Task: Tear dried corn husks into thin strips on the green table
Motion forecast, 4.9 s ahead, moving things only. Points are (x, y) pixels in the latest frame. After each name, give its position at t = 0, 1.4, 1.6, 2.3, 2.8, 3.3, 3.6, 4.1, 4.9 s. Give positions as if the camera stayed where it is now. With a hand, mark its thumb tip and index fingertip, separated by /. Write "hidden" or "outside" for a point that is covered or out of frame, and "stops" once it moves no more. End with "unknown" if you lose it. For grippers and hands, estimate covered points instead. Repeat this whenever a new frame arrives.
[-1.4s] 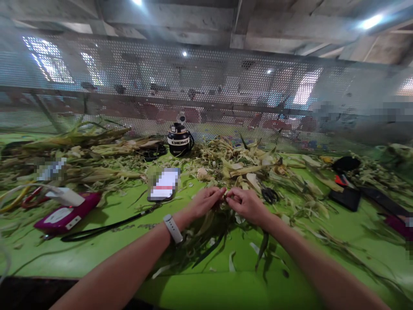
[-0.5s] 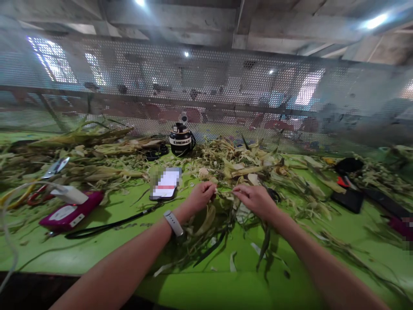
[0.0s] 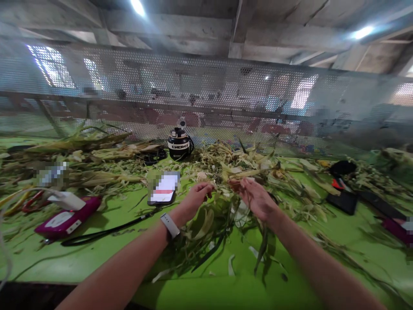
thin pale corn husk strip: (217, 188) (227, 208) (221, 202) (229, 197) (230, 197) (231, 192) (225, 195) (220, 189) (220, 192)
left hand: (214, 187)/(212, 192) (229, 198)/(232, 214) (221, 188)/(229, 192) (232, 203)/(235, 208) (234, 208)/(233, 213) (228, 197)/(226, 201) (223, 191)/(217, 196) (215, 179)/(213, 186) (222, 187)/(219, 194)
right hand: (242, 180)/(241, 186) (229, 195)/(236, 206) (223, 227)/(227, 230) (230, 191)/(232, 193) (228, 191)/(232, 196) (235, 186)/(237, 189) (236, 193)/(233, 195) (230, 190)/(230, 194) (218, 202)/(220, 206)

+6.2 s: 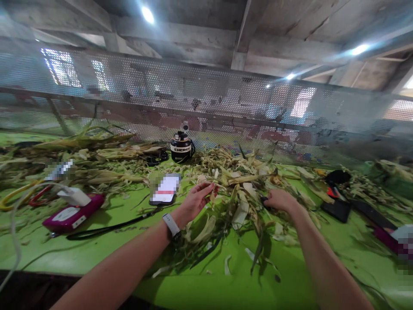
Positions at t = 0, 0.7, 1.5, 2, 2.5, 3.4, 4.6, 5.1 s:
black-handled scissors: (265, 201) (233, 188) (233, 192) (233, 192) (233, 195) (230, 194) stops
thin pale corn husk strip: (216, 189) (212, 186) (213, 188) (214, 188) (212, 184) stops
left hand: (215, 187)/(214, 185) (213, 186)/(213, 186) (217, 188)/(215, 190) (218, 189)/(217, 190) (213, 185)/(211, 183) (214, 185)/(211, 180) stops
right hand: (267, 203)/(271, 208) (242, 198)/(241, 190) (240, 200)/(242, 197) (240, 200)/(242, 199) (232, 199)/(239, 208) (231, 193)/(233, 210) (230, 193)/(232, 209) (231, 192)/(232, 206)

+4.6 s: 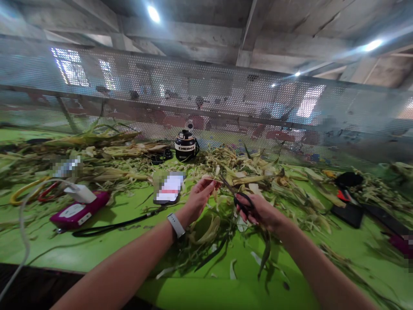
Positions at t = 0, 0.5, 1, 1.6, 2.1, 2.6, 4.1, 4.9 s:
black-handled scissors: (236, 195) (236, 194) (238, 194) (249, 190) (241, 198) (241, 198) (238, 193) (238, 194)
right hand: (235, 194)/(238, 211) (237, 193)/(238, 207) (237, 192)/(239, 207) (245, 184)/(245, 200) (232, 200)/(242, 208) (233, 200)/(243, 208) (233, 194)/(239, 205) (234, 194)/(238, 208)

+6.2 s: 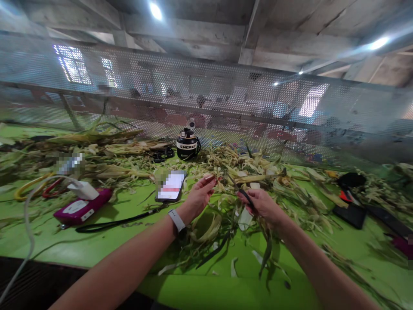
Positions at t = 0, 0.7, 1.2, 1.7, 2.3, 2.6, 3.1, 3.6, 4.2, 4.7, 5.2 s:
black-handled scissors: (241, 191) (230, 199) (230, 199) (230, 201) (238, 192) (238, 191) (239, 191) (245, 190) (261, 196) hidden hidden
thin pale corn husk strip: (218, 179) (215, 181) (216, 181) (217, 181) (219, 181) (220, 181) (220, 181) (220, 182) (224, 188) (234, 195) (235, 195)
left hand: (218, 182)/(214, 177) (218, 183)/(212, 177) (219, 185)/(214, 179) (219, 186)/(213, 178) (219, 185)/(213, 178) (220, 186)/(216, 179) (220, 187)/(216, 179) (219, 185)/(215, 180) (222, 189)/(218, 183) (231, 200)/(230, 193) (238, 203)/(232, 188)
right hand: (235, 196)/(246, 204) (228, 202)/(234, 215) (226, 203)/(236, 215) (225, 210)/(237, 215) (238, 191)/(240, 207) (238, 191)/(240, 207) (238, 191)/(243, 206) (238, 192)/(245, 199) (261, 198)/(265, 201) (236, 193)/(234, 193) (236, 194)/(236, 198)

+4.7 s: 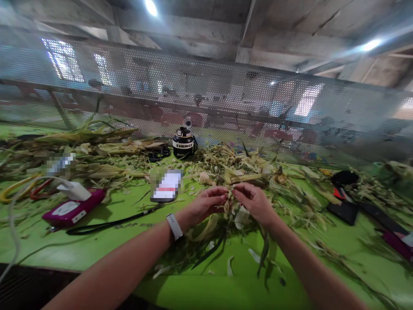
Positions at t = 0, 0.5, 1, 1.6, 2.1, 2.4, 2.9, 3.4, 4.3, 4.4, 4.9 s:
right hand: (232, 192)/(231, 192) (233, 193)/(233, 197) (235, 192)/(235, 195) (235, 193)/(233, 194) (234, 193)/(233, 194) (234, 193)/(233, 195) (234, 192)/(235, 195) (233, 193)/(233, 196) (232, 195)/(234, 200) (233, 194)/(235, 199) (231, 194)/(234, 195)

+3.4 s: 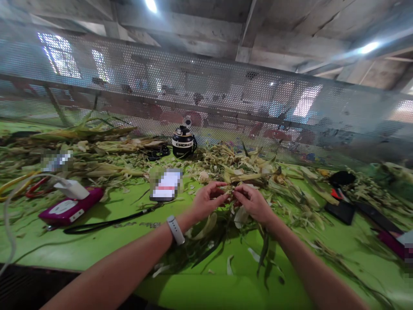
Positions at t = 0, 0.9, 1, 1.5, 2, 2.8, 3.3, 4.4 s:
thin pale corn husk strip: (230, 193) (231, 193) (230, 193) (230, 192) (232, 195) (229, 196) (233, 204) (227, 192)
left hand: (232, 198)/(229, 187) (231, 197)/(227, 191) (232, 198)/(228, 193) (230, 195)/(227, 192) (233, 203)/(231, 200) (233, 200)/(230, 201) (229, 206)/(228, 205) (227, 193)/(224, 191)
right hand: (233, 193)/(233, 195) (232, 195)/(234, 199) (233, 194)/(235, 199) (231, 194)/(234, 195) (234, 192)/(235, 196) (229, 194)/(235, 196) (244, 182)/(250, 189) (229, 196)/(229, 195)

